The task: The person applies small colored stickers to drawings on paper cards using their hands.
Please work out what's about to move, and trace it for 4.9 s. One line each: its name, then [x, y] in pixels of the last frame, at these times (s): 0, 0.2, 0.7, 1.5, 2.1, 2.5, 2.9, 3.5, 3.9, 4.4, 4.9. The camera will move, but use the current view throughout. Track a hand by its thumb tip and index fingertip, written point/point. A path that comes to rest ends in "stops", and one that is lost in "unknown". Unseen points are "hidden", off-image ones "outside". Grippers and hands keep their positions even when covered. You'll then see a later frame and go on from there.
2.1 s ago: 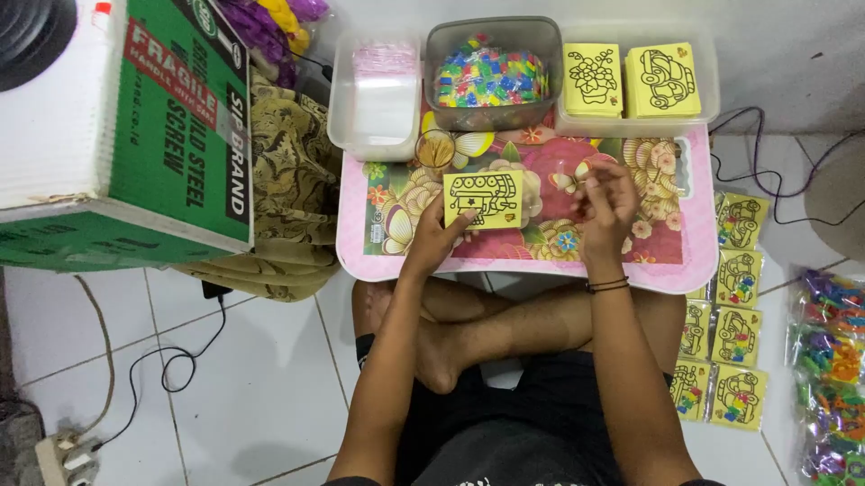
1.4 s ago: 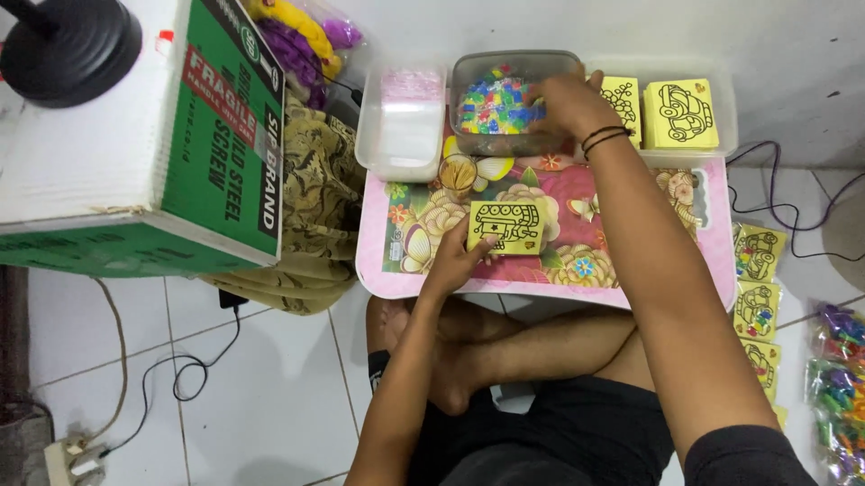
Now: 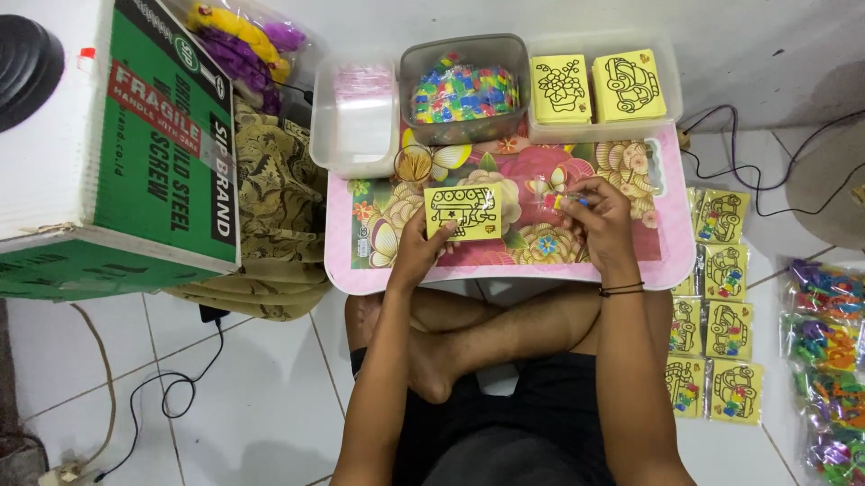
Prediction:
yellow tank card in clear sleeve: [464, 213] [465, 214] [467, 216] [468, 218] [470, 234] [469, 235] [471, 236] [471, 239] [473, 237] [468, 232] [457, 214]
small multicolored sticker strip: [569, 203] [568, 201] [522, 208] [484, 211] [475, 226] [477, 227] [469, 228] [464, 230] [466, 228] [459, 223] [445, 210]
left hand: [453, 223]/[449, 218] [454, 226]/[450, 218] [457, 226]/[453, 218] [459, 230]/[456, 223] [457, 233]/[455, 240] [459, 232]/[453, 239] [459, 235]/[456, 242] [461, 235]/[457, 242] [459, 232]/[457, 242] [453, 231]/[455, 236] [437, 217]/[443, 219]
right hand: [562, 201]/[570, 190] [560, 200]/[569, 190] [524, 208]/[537, 197] [482, 215]/[495, 197] [478, 229]/[492, 219] [492, 231]/[493, 222] [491, 228]/[496, 217] [481, 234]/[492, 228] [481, 231]/[490, 223] [492, 214]/[495, 216] [496, 229]/[496, 214]

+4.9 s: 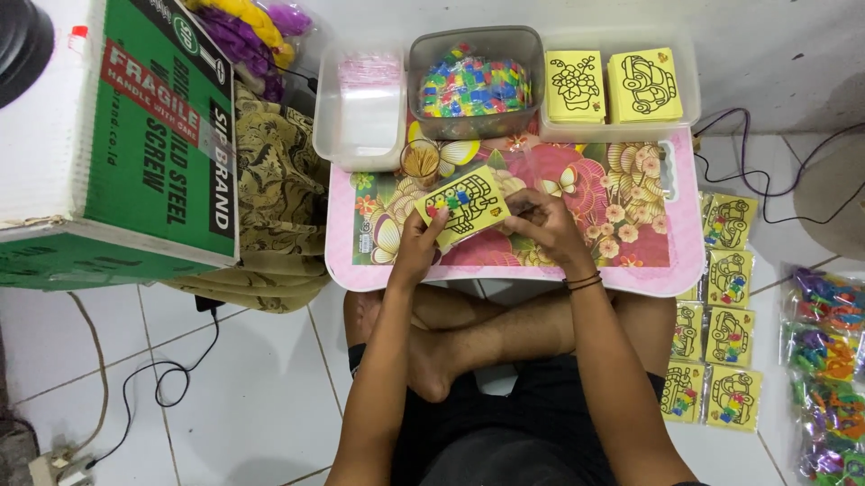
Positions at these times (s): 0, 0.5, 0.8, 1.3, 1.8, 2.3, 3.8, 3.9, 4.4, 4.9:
yellow tank card in clear sleeve: [464, 208] [497, 214] [493, 232] [490, 230] [488, 234] [502, 228] [494, 220] [492, 220] [490, 216] [532, 196]
small multicolored sticker strip: [451, 204] [496, 226] [496, 243] [494, 241] [492, 244] [506, 240] [499, 231] [497, 231] [495, 226] [535, 208]
left hand: [442, 211]/[449, 213] [454, 220]/[472, 211] [466, 225]/[464, 201] [463, 225]/[454, 186] [462, 225]/[459, 189] [460, 220]/[459, 192] [463, 221]/[465, 217] [462, 220]/[464, 216] [459, 217]/[462, 214] [463, 218]/[474, 214]
right hand: [503, 225]/[503, 209] [533, 194]/[533, 194] [514, 210]/[521, 205] [517, 204]/[538, 156] [509, 208]/[509, 199] [525, 193]/[531, 214] [518, 199]/[522, 212] [516, 201]/[519, 213] [514, 201]/[516, 205] [562, 182]/[560, 195]

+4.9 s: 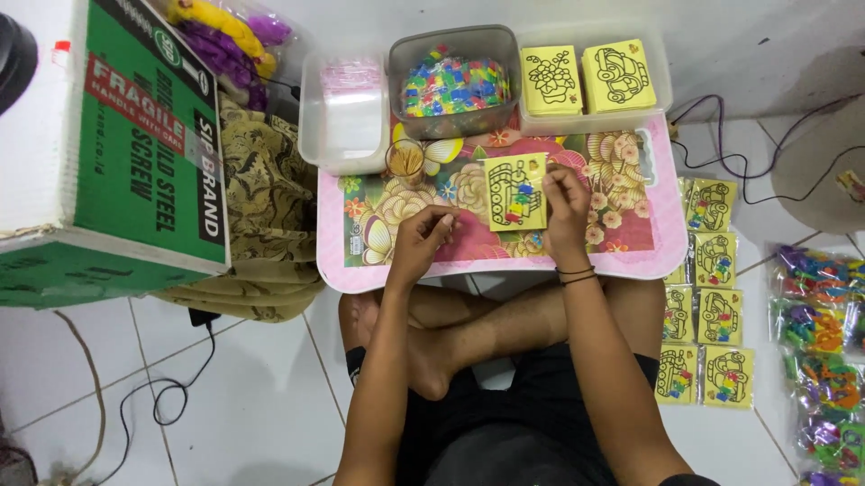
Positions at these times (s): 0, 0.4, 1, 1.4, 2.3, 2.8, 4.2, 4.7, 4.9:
yellow tank card in clear sleeve: [516, 192] [631, 196] [748, 256] [757, 258] [725, 202] stops
small multicolored sticker strip: [520, 204] [630, 209] [744, 269] [754, 270] hidden hidden [721, 208] stops
right hand: [545, 177]/[544, 189] [674, 188]/[665, 201] [794, 268]/[790, 271] [781, 269]/[790, 268] [739, 210]/[756, 197] [719, 215]/[722, 194] [405, 136]/[391, 110] [380, 133]/[370, 124] [378, 118]/[371, 118]

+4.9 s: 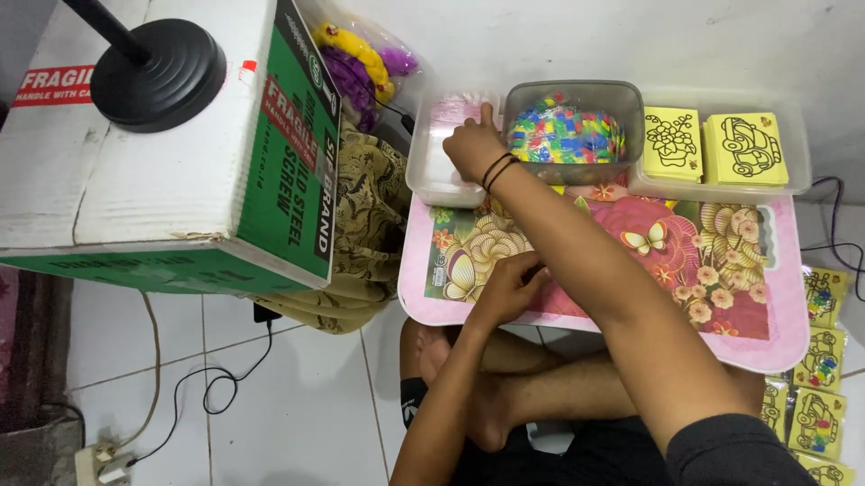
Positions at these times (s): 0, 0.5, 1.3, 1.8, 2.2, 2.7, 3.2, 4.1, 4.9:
clear plastic sleeve: hidden hidden [458, 133] [594, 198] [572, 273] [577, 288] [580, 290] [575, 299] [576, 292]
left hand: [550, 273]/[553, 274] [549, 273]/[550, 277] [547, 271]/[554, 269] [535, 263]/[552, 265] [553, 255]/[558, 255] [571, 283]/[570, 281] [578, 288]/[575, 296] [569, 285]/[558, 287] [567, 279]/[562, 253]
right hand: [473, 158]/[465, 155] [477, 154]/[471, 156] [465, 148]/[463, 148] [563, 208]/[578, 198] [580, 293]/[583, 276] [601, 275]/[597, 276] [602, 281]/[601, 271] [597, 287]/[597, 298] [611, 274]/[599, 268]

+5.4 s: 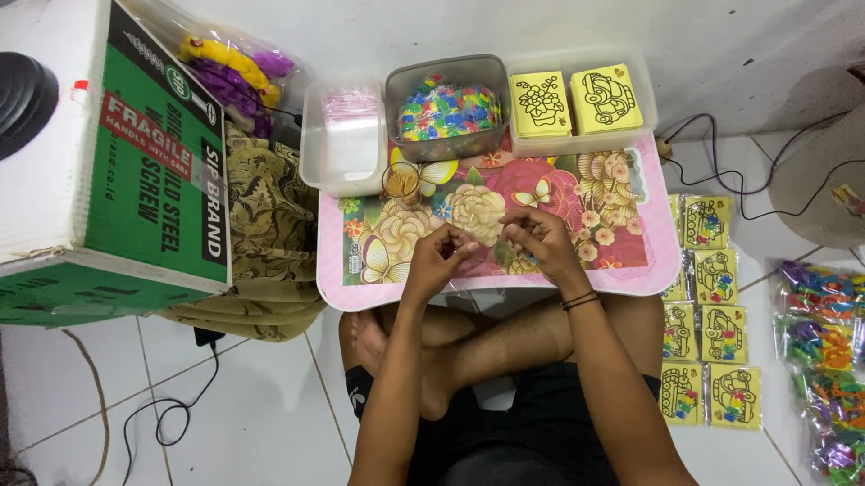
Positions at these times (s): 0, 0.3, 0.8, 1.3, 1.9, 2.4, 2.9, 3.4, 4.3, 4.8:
yellow card with grape drawing: [541, 101] [541, 101] [541, 101] [541, 101] [540, 104] [560, 87] [557, 154] [524, 185] [517, 211] [523, 189]
right hand: [509, 227]/[504, 219] [516, 221]/[511, 219] [537, 185]/[526, 192] [559, 133]/[548, 110] [564, 113]/[547, 112] [595, 93]/[583, 65] [595, 198]/[580, 165] [551, 194]/[568, 169] [545, 199]/[548, 180] [557, 189]/[567, 176]

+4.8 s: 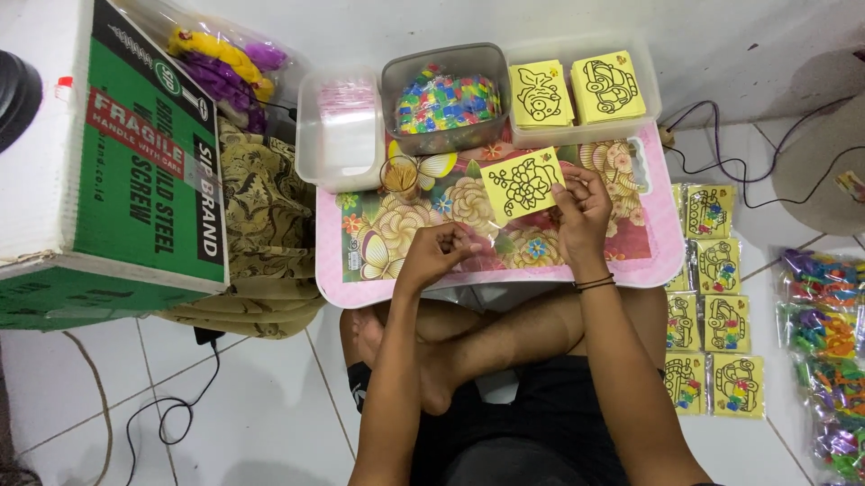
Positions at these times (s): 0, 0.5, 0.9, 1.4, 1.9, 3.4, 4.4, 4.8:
yellow card with grape drawing: [523, 184] [522, 199] [510, 213] [495, 230] [490, 238] [561, 169] [527, 201] [506, 215]
right hand: [558, 183]/[568, 170] [554, 186]/[559, 170] [535, 195]/[539, 179] [521, 208]/[518, 197] [522, 209]/[513, 200] [551, 196]/[582, 172] [549, 193]/[562, 169] [520, 211]/[530, 181]

